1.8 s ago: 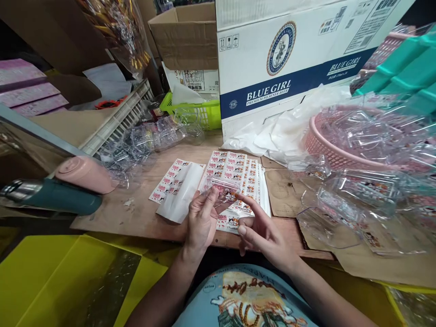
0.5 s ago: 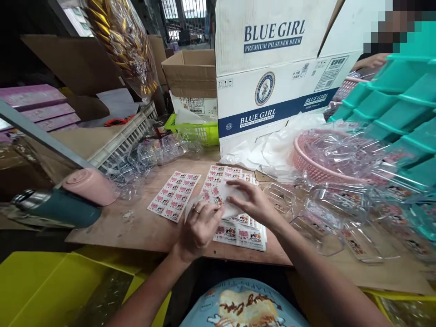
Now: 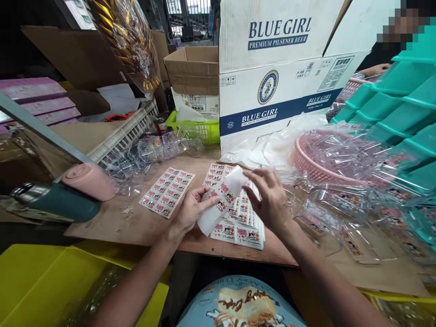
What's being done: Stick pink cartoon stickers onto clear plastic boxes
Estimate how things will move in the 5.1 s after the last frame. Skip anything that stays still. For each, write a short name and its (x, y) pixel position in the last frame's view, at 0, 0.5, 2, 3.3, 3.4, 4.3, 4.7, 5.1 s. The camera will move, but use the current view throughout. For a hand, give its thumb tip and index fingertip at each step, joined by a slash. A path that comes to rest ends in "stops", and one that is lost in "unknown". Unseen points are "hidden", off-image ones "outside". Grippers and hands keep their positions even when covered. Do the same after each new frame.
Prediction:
white sticker backing sheet: (222, 200) (232, 212) (227, 206) stops
clear plastic box: hidden hidden hidden (182, 191) (191, 196) (223, 188) (211, 196) (217, 203)
pink cartoon sticker: (228, 193) (237, 198) (266, 155) (235, 167) (225, 157) (247, 155) (244, 153) (221, 199)
pink cartoon sticker: (218, 203) (231, 209) (215, 195) stops
left hand: (222, 199)/(220, 195) (227, 200)/(232, 201) (165, 183)/(157, 170) (171, 180)/(176, 179) (179, 184)/(182, 186) unknown
right hand: (242, 189)/(239, 175) (240, 182)/(239, 189) (269, 186)/(276, 165) (226, 199)/(237, 167) (216, 208)/(228, 167) (215, 197)/(248, 163) (225, 203)/(246, 166) (258, 223)/(233, 200)

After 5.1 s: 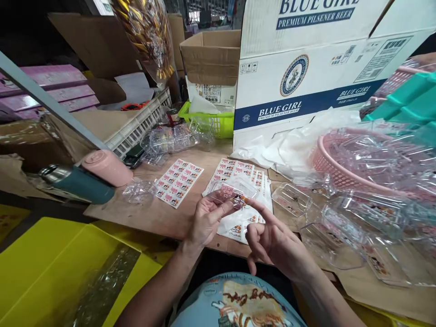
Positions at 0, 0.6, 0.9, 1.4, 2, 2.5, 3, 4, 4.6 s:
white sticker backing sheet: (236, 207) (236, 207) (236, 207) (236, 207) (236, 207) (238, 202) (234, 201) (224, 202) (231, 204)
clear plastic box: (226, 200) (228, 198) (228, 199) (227, 201) (229, 201) (301, 188) (298, 181) hidden hidden
left hand: (235, 203)/(234, 193) (237, 207)/(236, 199) (237, 206)/(236, 197) (221, 192)/(231, 194) (230, 198)/(238, 199) (241, 203)/(244, 179) (222, 191)/(216, 180) (217, 194)/(218, 188) (222, 199)/(223, 197)
right hand: (272, 227)/(245, 199) (265, 223)/(242, 201) (261, 222)/(240, 201) (250, 224)/(239, 200) (244, 224)/(251, 193) (275, 198)/(285, 173) (285, 210)/(265, 192) (224, 195)/(217, 189) (243, 185)/(238, 192)

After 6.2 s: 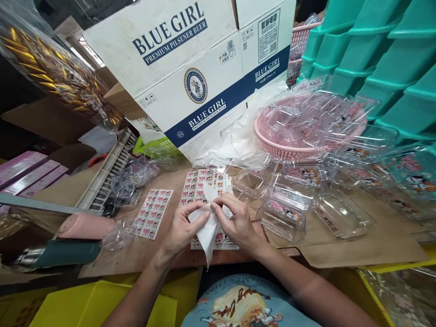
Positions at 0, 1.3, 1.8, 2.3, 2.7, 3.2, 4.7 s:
white sticker backing sheet: (207, 223) (235, 112) (229, 121) stops
clear plastic box: hidden hidden hidden (94, 299) (137, 276) (176, 233) (219, 215)
pink cartoon sticker: hidden hidden hidden hidden (156, 250) (217, 190) (240, 177)
left hand: (210, 212)/(212, 209) (232, 133)/(237, 124) unknown

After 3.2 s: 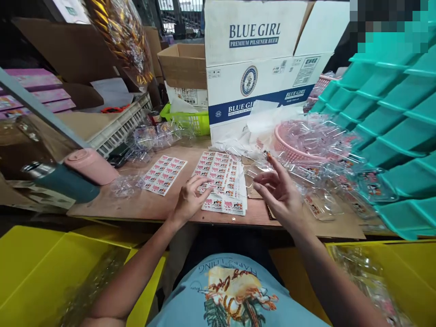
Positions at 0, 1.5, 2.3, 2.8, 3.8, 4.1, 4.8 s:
clear plastic box: (206, 186) (250, 180) (231, 186) (222, 183) stops
pink cartoon sticker: (266, 154) (271, 157) (261, 147) (231, 178) (222, 184) (222, 183) (223, 187)
left hand: (214, 188)/(215, 182) (243, 200)/(242, 178) (223, 183)/(230, 183) (222, 186)/(219, 182) (224, 189)/(224, 183) (224, 189)/(224, 183) (222, 184)/(220, 184)
right hand: (260, 183)/(271, 155) (249, 188)/(274, 163) (246, 185)/(265, 154) (260, 207)/(239, 181) (248, 208)/(233, 188) (247, 207)/(233, 187) (233, 207)/(234, 183)

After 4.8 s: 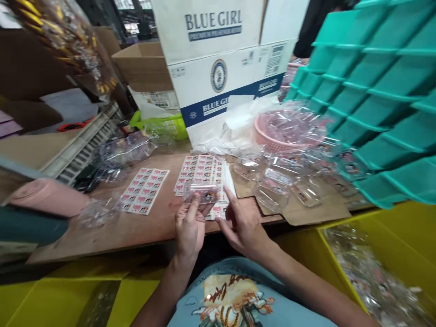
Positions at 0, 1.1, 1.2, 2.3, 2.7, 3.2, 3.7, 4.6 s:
clear plastic box: (203, 194) outside hidden hidden hidden hidden hidden hidden
left hand: (203, 195)/(202, 194) outside outside outside (358, 169)/(372, 160) (358, 171)/(394, 151) outside (319, 181)/(326, 161)
right hand: (219, 218)/(218, 190) outside outside outside (377, 163)/(378, 159) outside outside (381, 172)/(406, 152)

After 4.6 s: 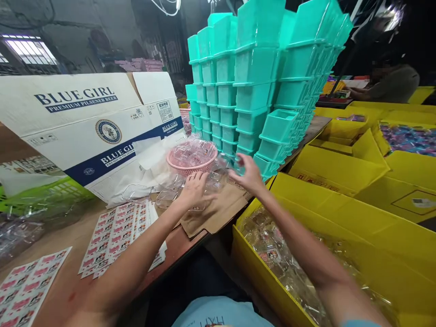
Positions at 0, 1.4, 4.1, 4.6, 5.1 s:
left hand: (212, 189)/(210, 174) (260, 211)/(261, 200) (192, 182)/(186, 169) (184, 194)/(180, 177) (278, 232)/(271, 206)
right hand: (232, 172)/(237, 157) (312, 242)/(313, 234) (249, 206)/(247, 199) (193, 199)/(195, 177) (304, 243)/(303, 232)

